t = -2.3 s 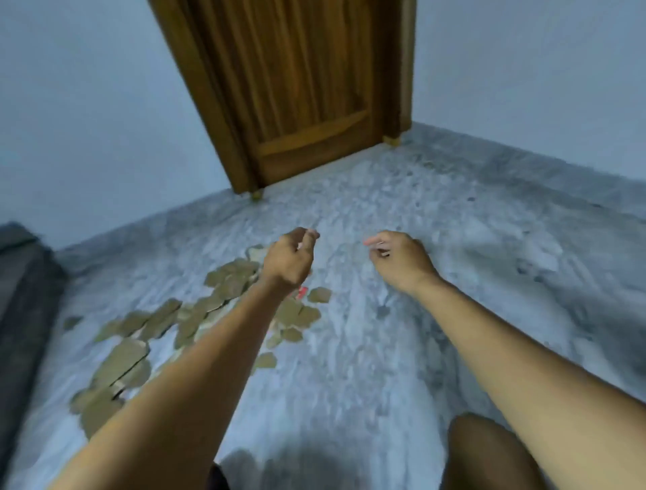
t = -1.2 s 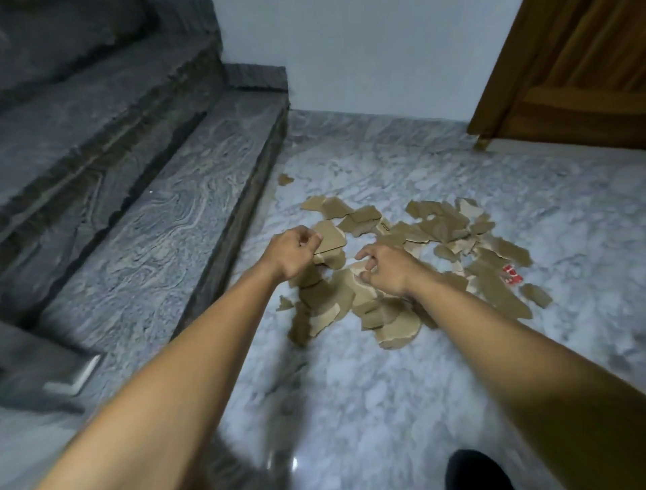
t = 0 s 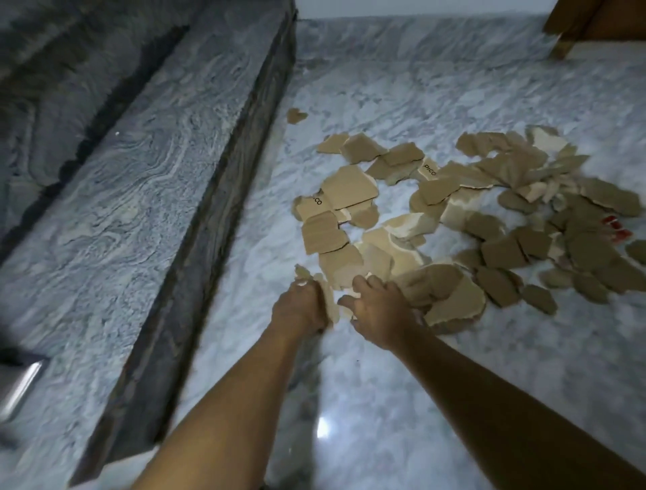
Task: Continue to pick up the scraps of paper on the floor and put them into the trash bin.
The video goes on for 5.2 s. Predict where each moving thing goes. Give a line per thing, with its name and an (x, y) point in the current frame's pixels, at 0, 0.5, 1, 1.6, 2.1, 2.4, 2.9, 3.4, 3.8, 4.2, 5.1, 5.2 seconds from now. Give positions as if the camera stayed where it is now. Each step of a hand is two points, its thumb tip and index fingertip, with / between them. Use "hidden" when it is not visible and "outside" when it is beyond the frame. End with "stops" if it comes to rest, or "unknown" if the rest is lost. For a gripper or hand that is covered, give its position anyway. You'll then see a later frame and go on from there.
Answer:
bunch of brown cardboard scraps: (321, 301) (324, 305) (319, 305) (320, 306) (298, 282) (294, 273) (296, 261) (323, 280) (353, 268) (361, 263) (372, 293) (373, 290)
bunch of brown and cream cardboard scraps: (365, 286) (369, 290) (375, 292) (369, 292) (347, 282) (332, 277) (355, 282) (405, 295) (431, 290) (425, 280) (451, 316) (448, 316)
left hand: (329, 322)/(316, 297) (336, 324)/(327, 287) (331, 317)/(324, 314) (319, 305)/(318, 308) (300, 291)/(290, 283) (293, 281)/(290, 268) (284, 271)/(288, 265) (319, 289)/(318, 279) (359, 276)/(355, 261) (366, 274)/(360, 261) (377, 291)/(382, 273) (381, 289)/(375, 276)
right hand: (359, 323)/(347, 307) (360, 313)/(364, 277) (383, 312)/(384, 290) (377, 299)/(384, 299) (332, 283)/(348, 262) (328, 287)/(339, 253) (342, 281)/(340, 258) (393, 293)/(394, 272) (430, 294)/(430, 276) (421, 281)/(417, 261) (458, 328)/(473, 307) (455, 326)/(466, 306)

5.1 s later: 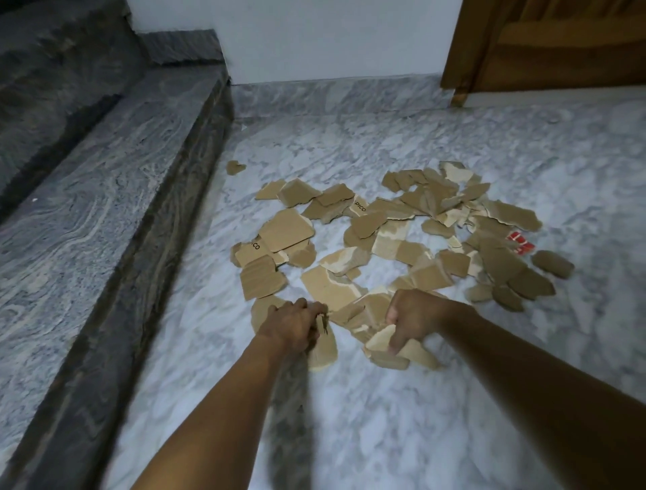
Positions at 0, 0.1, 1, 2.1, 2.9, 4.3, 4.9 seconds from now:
bunch of brown cardboard scraps: (320, 331) (320, 329) (287, 337) (301, 345) (298, 361) (274, 360) (381, 353)
bunch of brown and cream cardboard scraps: (394, 345) (391, 345) (353, 328) (372, 330) (338, 334) (361, 344) (428, 307)
left hand: (315, 330)/(320, 311) (318, 327)/(312, 315) (290, 341)/(283, 321) (295, 354)/(299, 332) (296, 382)/(298, 358) (269, 350)/(285, 342) (379, 365)/(377, 348)
right hand: (390, 356)/(401, 333) (386, 356)/(394, 334) (352, 329)/(340, 302) (373, 339)/(381, 321) (334, 339)/(345, 316) (361, 341)/(343, 312) (417, 313)/(417, 286)

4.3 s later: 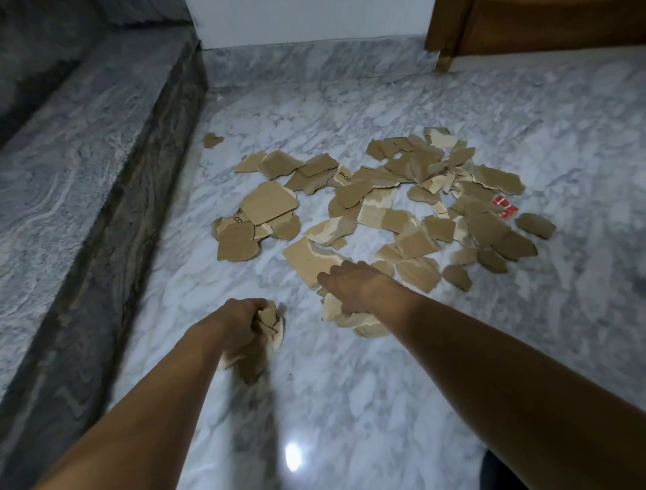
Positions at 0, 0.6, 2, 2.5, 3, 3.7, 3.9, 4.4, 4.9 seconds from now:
bunch of brown cardboard scraps: (261, 331) (366, 318) (334, 259) (371, 228) (437, 241) (405, 226) (407, 250) (378, 198) (361, 218)
bunch of brown and cream cardboard scraps: (348, 311) (412, 270) (419, 267) (424, 283) (474, 265) (440, 283) (439, 284) (441, 251) (399, 244)
left hand: (255, 321)/(272, 313) (366, 329)/(364, 314) (333, 266)/(325, 259) (371, 238)/(367, 230) (438, 248)/(429, 225) (406, 225)/(404, 213) (397, 257)/(399, 235) (388, 202)/(377, 190) (362, 223)/(362, 217)
right hand: (348, 308)/(329, 280) (403, 276)/(403, 250) (411, 280)/(410, 238) (423, 286)/(432, 265) (480, 269)/(487, 253) (436, 266)/(448, 278) (434, 276)/(452, 263) (428, 243)/(442, 224) (392, 240)/(408, 211)

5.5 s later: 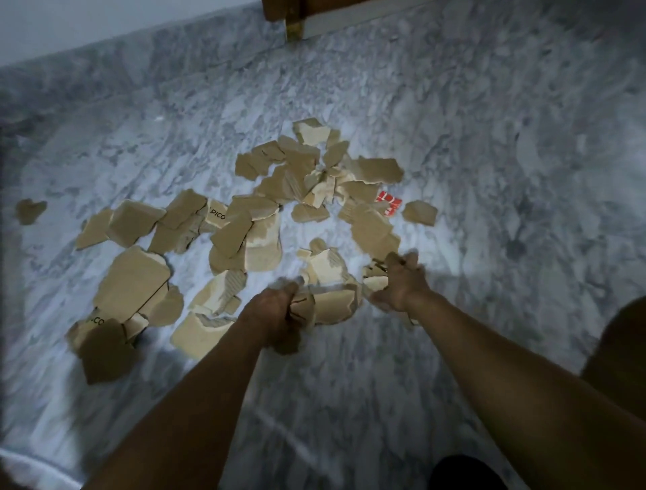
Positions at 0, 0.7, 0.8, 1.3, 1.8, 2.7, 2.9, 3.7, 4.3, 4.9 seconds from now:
bunch of brown cardboard scraps: (315, 305) (338, 260) (331, 256) (289, 239) (406, 145) hidden hidden hidden hidden hidden
bunch of brown and cream cardboard scraps: (378, 283) (410, 284) (390, 281) (340, 281) (439, 214) hidden hidden hidden hidden hidden
left hand: (299, 324)/(298, 291) (332, 280)/(332, 257) (333, 277)/(327, 253) (301, 259)/(295, 244) (438, 168)/(432, 162) unknown
right hand: (366, 298)/(392, 262) (398, 300)/(408, 274) (376, 299)/(377, 275) (326, 289)/(344, 266) (444, 182)/(435, 178) unknown

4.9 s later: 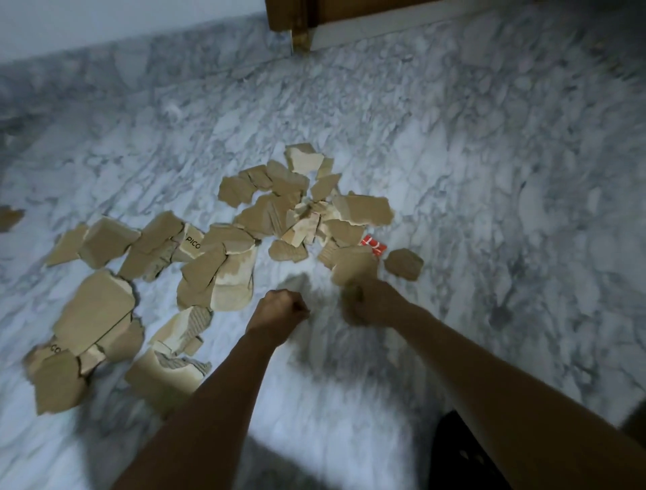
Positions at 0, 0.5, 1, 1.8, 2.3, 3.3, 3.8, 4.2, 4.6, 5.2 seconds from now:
handful of torn cardboard pieces: hidden (331, 279) (372, 268) (316, 267) (301, 261) (356, 243) (356, 247) (359, 248) (302, 192) (283, 207)
stack of torn cardboard pieces: (353, 301) (357, 283) (413, 268) (361, 269) (349, 262) (363, 200) (369, 214) (374, 214) (343, 170) (323, 176)
left hand: (306, 313)/(306, 310) (336, 290)/(332, 283) (371, 282)/(369, 263) (320, 277)/(312, 264) (300, 263)/(293, 267) (347, 252)/(343, 244) (351, 256)/(338, 220) (358, 254)/(350, 227) (301, 204)/(287, 206) (276, 221)/(270, 198)
right hand: (347, 296)/(355, 293) (355, 286)/(360, 267) (417, 279)/(421, 261) (367, 278)/(376, 253) (352, 281)/(357, 279) (371, 209)/(379, 198) (367, 229)/(379, 203) (375, 228)/(384, 208) (327, 176)/(338, 172) (317, 183)/(329, 173)

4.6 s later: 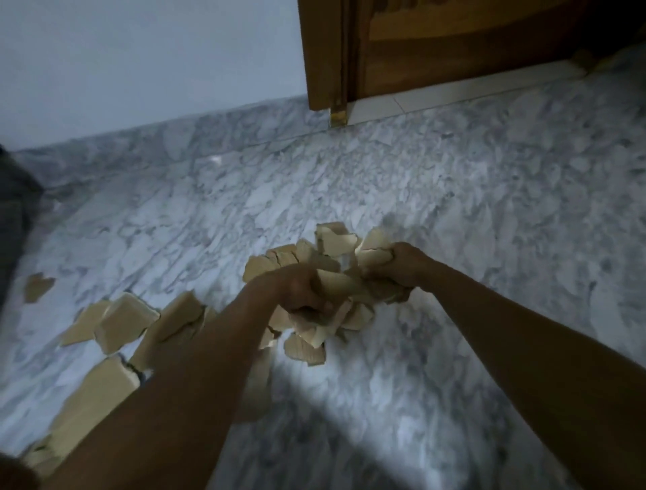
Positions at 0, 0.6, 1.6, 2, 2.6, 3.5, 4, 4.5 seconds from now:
handful of torn cardboard pieces: (331, 293) (309, 297) (330, 309) (274, 318) (328, 348) (326, 291) (312, 304) (312, 311)
stack of torn cardboard pieces: (378, 265) (356, 269) (398, 303) (338, 311) (382, 295) (381, 290) (395, 293) (369, 305)
left hand: (330, 308)/(313, 306) (300, 314)/(295, 285) (329, 319)/(315, 289) (276, 343)/(261, 329) (321, 370)/(320, 333) (338, 297)/(341, 296) (319, 315)/(316, 313) (312, 329)/(308, 290)
right hand: (360, 273)/(372, 264) (348, 278)/(362, 264) (392, 309)/(400, 303) (331, 323)/(339, 295) (376, 308)/(387, 292) (363, 298)/(365, 284) (369, 292)/(388, 301) (365, 316)/(374, 296)

